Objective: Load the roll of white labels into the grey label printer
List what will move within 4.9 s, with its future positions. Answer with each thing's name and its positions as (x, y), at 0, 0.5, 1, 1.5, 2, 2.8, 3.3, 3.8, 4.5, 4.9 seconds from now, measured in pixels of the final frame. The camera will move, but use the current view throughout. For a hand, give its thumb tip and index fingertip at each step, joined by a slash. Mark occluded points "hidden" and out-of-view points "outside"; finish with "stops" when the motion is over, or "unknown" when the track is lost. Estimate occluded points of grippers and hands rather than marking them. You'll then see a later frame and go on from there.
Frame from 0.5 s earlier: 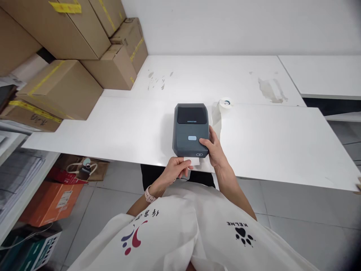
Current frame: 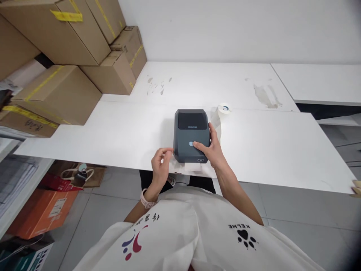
grey label printer: (192, 135) (193, 130) (192, 117) stops
small narrow white label roll: (190, 135) (190, 135) (190, 135) (188, 138) (244, 132) (233, 130) stops
large wide white label roll: (224, 111) (224, 111) (224, 111) (224, 111) (224, 111) (223, 110) (189, 129) stops
left hand: (171, 152)/(174, 152) (173, 134)/(169, 118) (183, 134)/(175, 119) (177, 136)/(174, 119) (177, 135)/(176, 120) (177, 136)/(175, 119) (176, 137)/(174, 119) (177, 135)/(176, 120) (179, 132)/(175, 121) (188, 155)/(173, 139)
right hand: (194, 141)/(209, 122) (224, 131)/(219, 112) (204, 99)/(208, 93) (189, 136)/(183, 135) (240, 136)/(236, 129) (218, 116)/(218, 110) (194, 138)/(187, 127) (187, 149)/(183, 138) (181, 161)/(180, 148) (225, 76)/(222, 64)

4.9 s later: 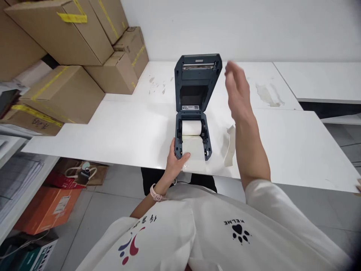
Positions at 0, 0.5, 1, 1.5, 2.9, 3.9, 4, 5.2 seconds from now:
grey label printer: (193, 114) (193, 132) (194, 131) (193, 134) (194, 133) (192, 113) stops
large wide white label roll: (192, 128) hidden hidden hidden hidden (189, 128) (189, 128) (223, 110)
left hand: (189, 152)/(175, 137) (166, 142)/(164, 131) (183, 145)/(176, 136) (181, 159)/(178, 164) (174, 149)/(173, 135) (180, 136)/(175, 117) stops
right hand: (225, 74)/(222, 62) (211, 132)/(203, 130) (202, 145)/(205, 131) (201, 146)/(207, 130) (219, 139)/(212, 128) (188, 133)/(185, 120) (189, 136)/(184, 122) (234, 134)/(230, 126)

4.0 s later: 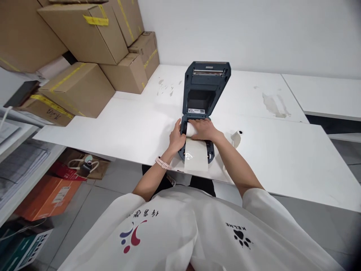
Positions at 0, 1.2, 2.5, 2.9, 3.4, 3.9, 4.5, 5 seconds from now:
grey label printer: (198, 116) (198, 116) (198, 116) (198, 116) (198, 116) (198, 116) (199, 130) (198, 134)
small narrow white label roll: (238, 135) (239, 134) (193, 133) stops
large wide white label roll: (193, 129) (229, 115) stops
left hand: (184, 137)/(180, 118) (184, 136)/(181, 119) (186, 134)/(182, 120) (188, 133)/(182, 121) (189, 132)/(182, 120) (193, 146)/(180, 131) (172, 144)/(173, 136) (192, 146)/(183, 136)
right hand: (192, 138)/(189, 123) (237, 139)/(234, 132) (196, 159)/(191, 150) (196, 159)/(191, 150) (196, 159)/(191, 151) (217, 139)/(215, 129) (225, 118)/(212, 119) (206, 147)/(215, 136)

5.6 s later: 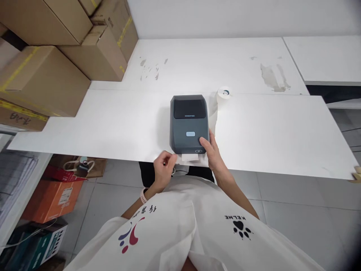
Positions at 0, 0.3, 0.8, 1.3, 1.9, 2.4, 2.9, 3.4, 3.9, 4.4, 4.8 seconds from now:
grey label printer: (189, 124) (189, 125) (190, 124) (191, 107) (188, 102) stops
small narrow white label roll: (187, 123) (187, 123) (187, 123) (187, 123) (186, 122) (238, 123) (227, 117) stops
large wide white label roll: (223, 96) (223, 96) (223, 96) (223, 96) (223, 96) (223, 96) (223, 96) (225, 88) (186, 116) (186, 120) (187, 120)
left hand: (179, 151)/(177, 154) (192, 155)/(191, 166) (164, 147)/(169, 145) (178, 117)/(167, 99) (177, 126)/(166, 103) stops
right hand: (201, 137)/(206, 124) (200, 135)/(208, 122) (195, 131)/(208, 114) (212, 96)/(224, 68) (186, 123)/(181, 124) (234, 128)/(229, 120) (229, 108)/(233, 95) (215, 97)/(211, 81) (184, 128)/(180, 115) (183, 140)/(176, 131) (186, 147)/(177, 140)

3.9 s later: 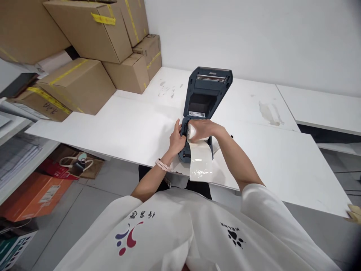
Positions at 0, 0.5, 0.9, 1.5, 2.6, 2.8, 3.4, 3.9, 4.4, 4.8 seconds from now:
grey label printer: (199, 117) (199, 117) (199, 117) (199, 117) (198, 138) stops
left hand: (184, 138)/(179, 119) (185, 137)/(181, 121) (186, 136)/(182, 122) (188, 137)/(181, 126) (188, 144)/(178, 136) (187, 146)/(177, 136) (182, 154)/(178, 150) (190, 166)/(183, 177) (180, 151)/(179, 140) (178, 147)/(179, 136)
right hand: (192, 140)/(189, 129) (191, 150)/(186, 141) (193, 157)/(186, 150) (194, 158)/(186, 151) (209, 147)/(219, 136) (209, 149)/(213, 142) (207, 150)/(210, 142) (203, 145)/(216, 133) (206, 145)/(215, 133) (222, 149)/(217, 137)

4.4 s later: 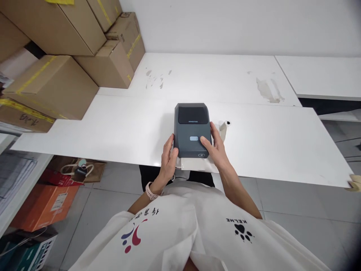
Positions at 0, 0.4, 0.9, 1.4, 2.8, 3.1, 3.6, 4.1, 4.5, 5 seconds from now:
grey label printer: (193, 130) (193, 130) (193, 112) (191, 109) stops
small narrow white label roll: (227, 125) (227, 125) (227, 125) (227, 125) (227, 127) (205, 119) (186, 128) (188, 128) stops
large wide white label roll: hidden hidden (190, 126) (189, 125) (221, 109) stops
left hand: (174, 148)/(173, 136) (171, 144)/(172, 132) (181, 129)/(174, 113) (179, 132)/(176, 114) (178, 132)/(174, 115) (179, 132)/(174, 115) (180, 132)/(176, 114) (182, 130)/(176, 115) stops
right hand: (201, 138)/(210, 122) (219, 141)/(212, 127) (211, 87)/(225, 62) (186, 131)/(181, 115) (227, 133)/(223, 125) (205, 127)/(198, 118) (187, 134)/(183, 131) (189, 162)/(184, 150) (194, 158)/(187, 152) (192, 162)/(186, 151)

